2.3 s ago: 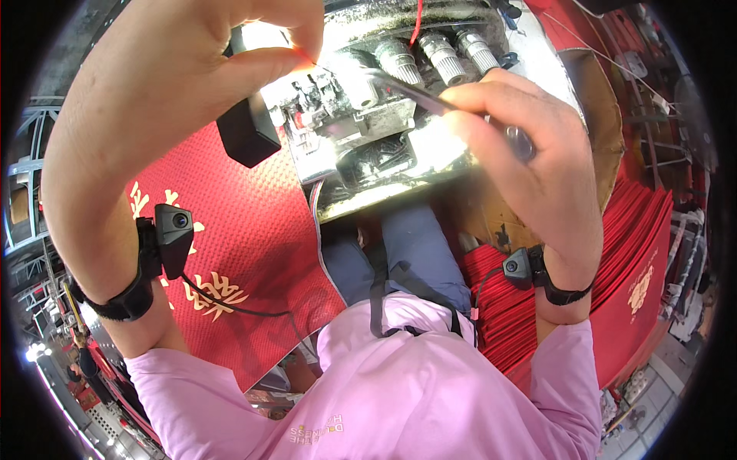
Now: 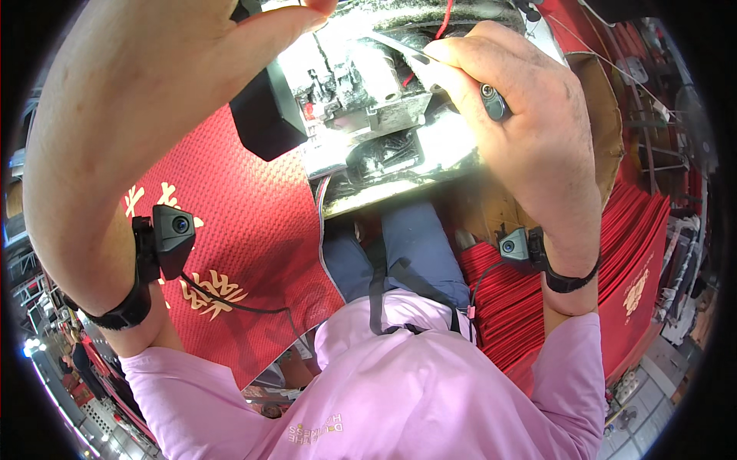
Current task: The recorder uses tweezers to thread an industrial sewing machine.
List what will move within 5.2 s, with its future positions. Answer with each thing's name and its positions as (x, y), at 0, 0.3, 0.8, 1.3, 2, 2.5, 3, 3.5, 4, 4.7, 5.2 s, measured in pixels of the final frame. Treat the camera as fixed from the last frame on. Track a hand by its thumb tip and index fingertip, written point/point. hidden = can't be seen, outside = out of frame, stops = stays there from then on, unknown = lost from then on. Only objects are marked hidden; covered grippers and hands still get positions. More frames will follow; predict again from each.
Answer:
curved metal tweezers: (428, 61) (428, 61) (427, 63) (427, 65) (428, 64) (430, 64) (433, 61) (429, 61) (456, 79) (454, 24) (454, 15)
thin sewing thread: hidden hidden hidden hidden hidden hidden hidden hidden hidden (371, 40) (370, 23)
right hand: (445, 71)/(431, 43) (446, 70)/(436, 45) (441, 79)/(430, 51) (448, 84)/(438, 60) (445, 73)/(434, 51) (447, 74)/(438, 51) (449, 81)/(443, 56) (449, 73)/(442, 48) (474, 91)/(466, 65) (399, 38)/(369, 52) (386, 28)/(367, 50)

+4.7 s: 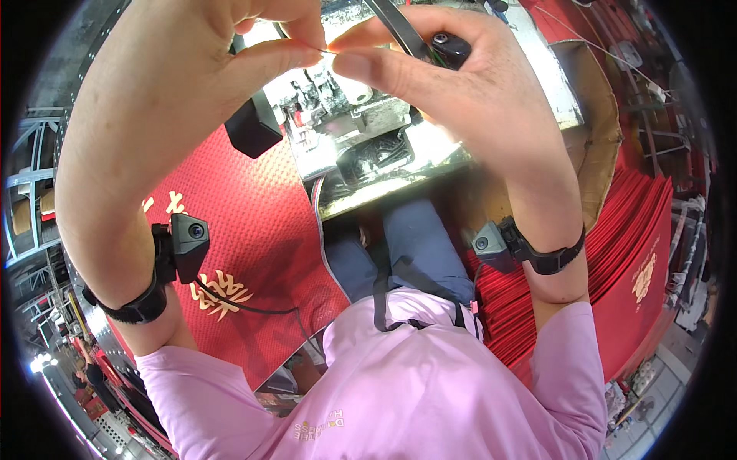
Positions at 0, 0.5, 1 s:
curved metal tweezers: (397, 26) (399, 18) (421, 12)
thin sewing thread: (328, 52) (333, 36) (333, 50)
right hand: (345, 48)/(333, 62) (340, 40)/(331, 60) (371, 24)/(356, 54)

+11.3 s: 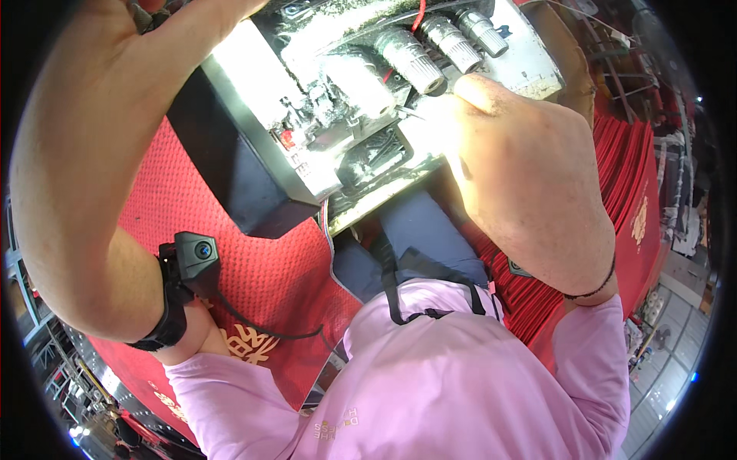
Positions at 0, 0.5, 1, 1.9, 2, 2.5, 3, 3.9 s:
curved metal tweezers: (415, 114) (475, 174) (563, 213) (429, 126) (388, 117) (477, 95) (403, 81) (387, 101)
thin sewing thread: hidden hidden hidden hidden hidden (418, 128) (345, 74) (322, 102)
right hand: (458, 144)/(451, 133) (498, 192)/(497, 189) (557, 217)/(549, 211) (410, 157)/(408, 117) (360, 152)/(376, 106) (433, 136)/(434, 128) (359, 93)/(364, 99) (345, 120)/(351, 130)

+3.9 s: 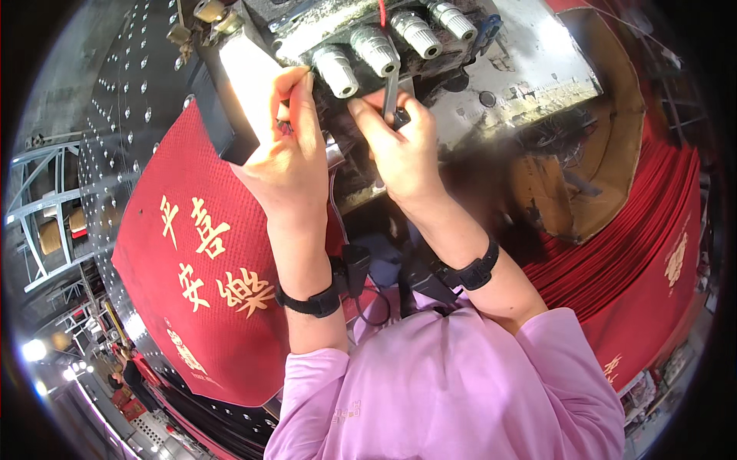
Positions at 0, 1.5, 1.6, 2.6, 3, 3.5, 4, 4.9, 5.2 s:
curved metal tweezers: (391, 90) (618, 149) (617, 150) (622, 134) (577, 117) (608, 132) (506, 126) (518, 174) (520, 190)
thin sewing thread: (328, 87) (559, 153) (555, 155) (348, 183) (334, 174) (342, 165) (359, 182) (479, 169) (493, 191)
left hand: (307, 83)/(304, 76) (269, 165)/(283, 156) (264, 167)/(275, 158) (323, 173)/(324, 173) (318, 165)/(319, 165) (339, 175)/(339, 174) (354, 188)/(355, 187) (452, 194)/(456, 170) (479, 211)/(480, 184)
right hand: (353, 104)/(359, 113) (607, 143)/(598, 145) (606, 144)/(597, 146) (618, 120)/(614, 118) (563, 118)/(562, 116) (602, 123)/(601, 121) (506, 135)/(504, 121) (522, 188)/(511, 185) (520, 207)/(505, 202)

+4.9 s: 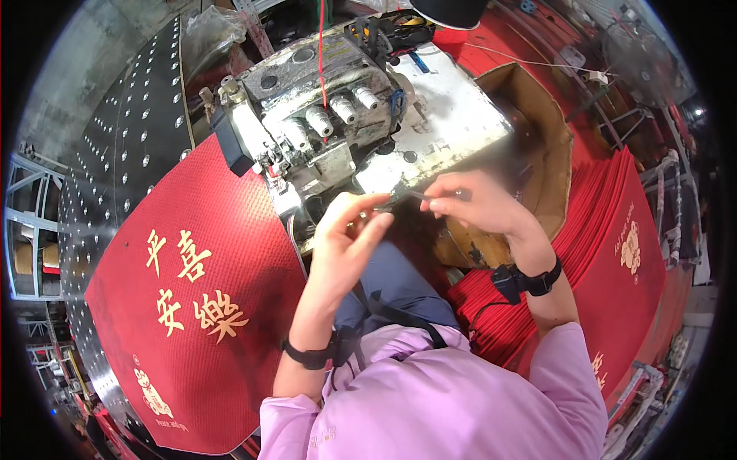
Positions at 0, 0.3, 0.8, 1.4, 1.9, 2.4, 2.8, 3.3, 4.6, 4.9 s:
curved metal tweezers: (428, 198) (428, 206) (419, 238) (364, 189) (355, 188) (355, 190) (349, 182) (404, 162) hidden (451, 117)
blue thread snips: (397, 103) (397, 103) (397, 103) (397, 103) (397, 103) (397, 103) (397, 103) (397, 103) (408, 109) (429, 151)
thin sewing thread: (397, 199) (409, 212) (373, 208) (319, 178) (330, 179) (311, 191) (309, 187) (341, 213) hidden hidden
left hand: (380, 220)/(381, 202) (402, 230)/(400, 211) (359, 211)/(367, 206) (323, 186)/(318, 178) (330, 190)/(320, 176) (299, 192)/(300, 182) (304, 193)/(303, 179) (329, 218)/(333, 217) (333, 203)/(336, 199) (337, 193)/(343, 195)
right hand: (432, 206)/(426, 208) (430, 216)/(420, 219) (424, 244)/(421, 239) (366, 203)/(358, 184) (360, 194)/(355, 185) (365, 195)/(357, 185) (361, 186)/(350, 175) (409, 166)/(402, 158) (395, 114)/(401, 104) (454, 153)/(458, 157)

